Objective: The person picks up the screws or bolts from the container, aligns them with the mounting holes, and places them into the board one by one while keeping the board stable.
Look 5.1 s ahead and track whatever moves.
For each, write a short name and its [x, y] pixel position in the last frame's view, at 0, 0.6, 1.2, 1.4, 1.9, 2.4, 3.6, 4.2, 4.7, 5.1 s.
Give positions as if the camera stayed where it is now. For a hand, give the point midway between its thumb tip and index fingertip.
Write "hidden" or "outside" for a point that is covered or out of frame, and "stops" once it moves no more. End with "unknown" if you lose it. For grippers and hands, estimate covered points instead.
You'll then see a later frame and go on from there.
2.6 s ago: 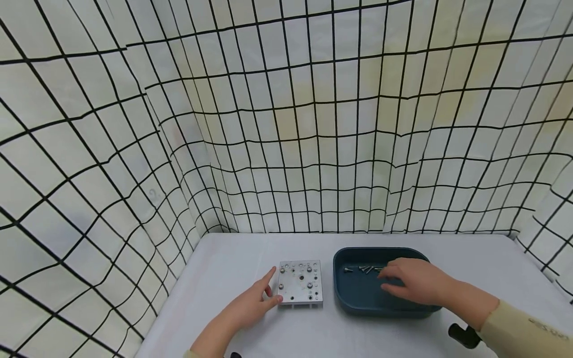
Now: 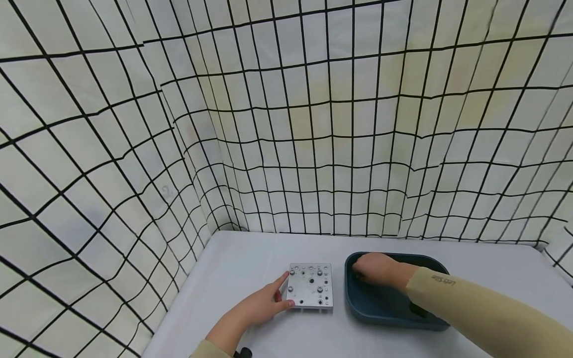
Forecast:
small silver screw: hidden hidden [367, 268] [364, 265] [362, 267] [356, 268] [320, 275] [311, 277] stops
right hand: [346, 277] [352, 278] [353, 270] [349, 267] [348, 266] [343, 267] [309, 276] [300, 277] [300, 279] [299, 282]

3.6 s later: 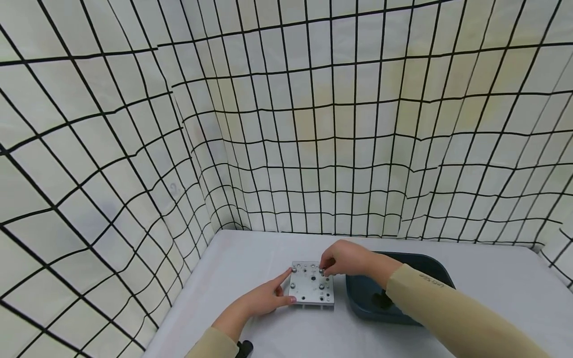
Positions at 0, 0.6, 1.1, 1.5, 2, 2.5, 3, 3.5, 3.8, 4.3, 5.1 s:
small silver screw: [322, 271] [314, 274] stops
right hand: [311, 273] [302, 274] [302, 276] [301, 279] [300, 278] [305, 270] [324, 263] [355, 262] [367, 265] [381, 275] [386, 278]

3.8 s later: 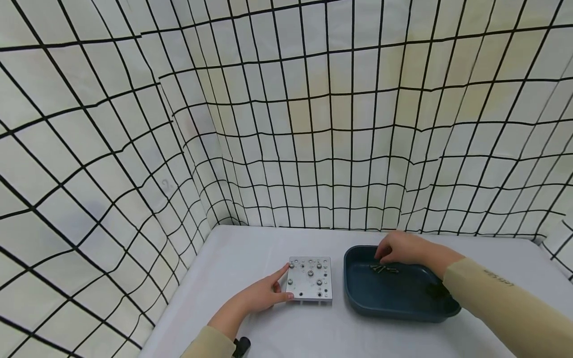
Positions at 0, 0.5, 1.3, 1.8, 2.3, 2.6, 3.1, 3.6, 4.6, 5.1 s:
small silver screw: [392, 271] hidden hidden hidden hidden hidden [381, 266] [370, 264] [333, 266] [318, 277]
right hand: [365, 261] [380, 271] [385, 273] [388, 276] [387, 275] [380, 271] [369, 267] [356, 265] [321, 266] [306, 278]

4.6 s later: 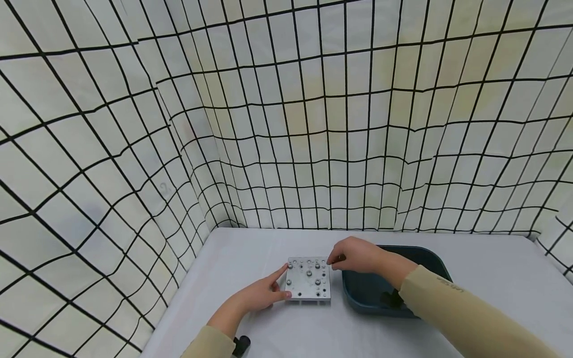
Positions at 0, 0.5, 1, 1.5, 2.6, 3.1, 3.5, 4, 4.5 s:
small silver screw: [330, 266] [316, 277] [305, 286] [298, 290] stops
right hand: [319, 266] [304, 278] [293, 286] [287, 291] [285, 295] [286, 290] [300, 278] [331, 268] [361, 264]

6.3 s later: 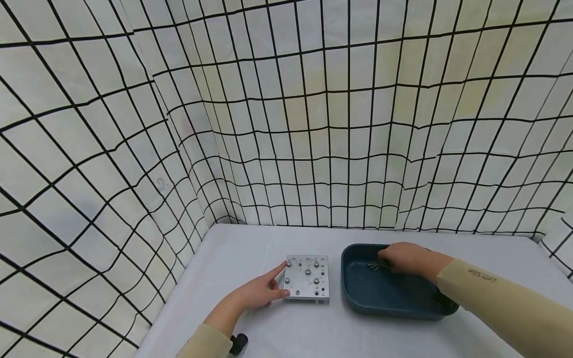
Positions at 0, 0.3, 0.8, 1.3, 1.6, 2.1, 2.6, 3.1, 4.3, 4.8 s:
small silver screw: hidden hidden hidden hidden hidden [379, 266] [368, 262] [354, 263] [324, 278] [315, 289]
right hand: [374, 267] [374, 268] [375, 271] [377, 270] [374, 270] [366, 266] [355, 260] [340, 261] [312, 277] [302, 288]

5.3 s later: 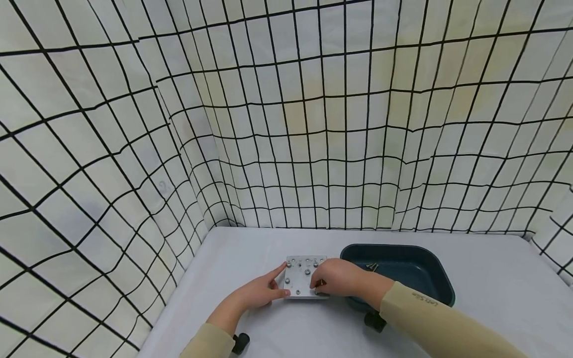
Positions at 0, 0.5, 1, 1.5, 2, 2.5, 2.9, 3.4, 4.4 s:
right hand: [302, 291] [303, 294] [302, 295] [303, 286] [325, 267] [360, 265] [366, 269] [367, 271] [372, 269]

